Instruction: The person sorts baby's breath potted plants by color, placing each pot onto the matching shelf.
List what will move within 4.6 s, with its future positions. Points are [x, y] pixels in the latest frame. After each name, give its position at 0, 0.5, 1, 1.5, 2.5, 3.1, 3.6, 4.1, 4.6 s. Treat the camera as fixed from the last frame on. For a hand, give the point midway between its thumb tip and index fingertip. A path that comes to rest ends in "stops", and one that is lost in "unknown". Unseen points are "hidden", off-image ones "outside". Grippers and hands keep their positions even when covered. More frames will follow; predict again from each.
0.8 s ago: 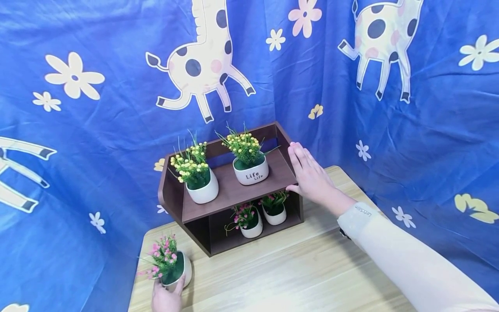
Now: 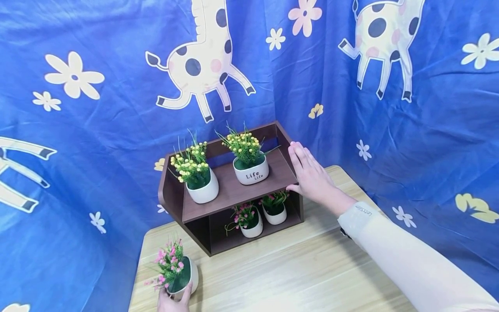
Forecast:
white pot with pink flowers: [178, 271] [185, 269] [193, 272] [205, 268] [220, 256] [222, 251] [221, 247] [222, 240] [221, 236]
left hand: [164, 286] [172, 284] [181, 284] [193, 281] [208, 268] [210, 262] [208, 258] [208, 250] [207, 246]

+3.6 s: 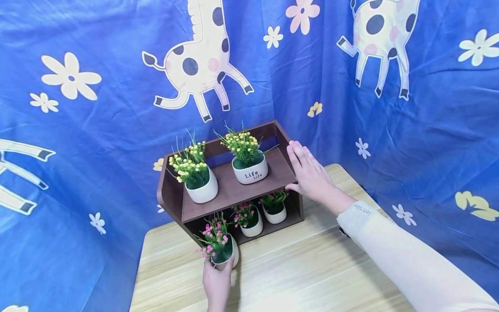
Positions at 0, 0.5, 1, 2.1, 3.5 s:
white pot with pink flowers: [221, 246] [221, 239] [220, 236] [221, 230] hidden
left hand: [208, 258] [208, 250] [207, 246] [208, 239] unknown

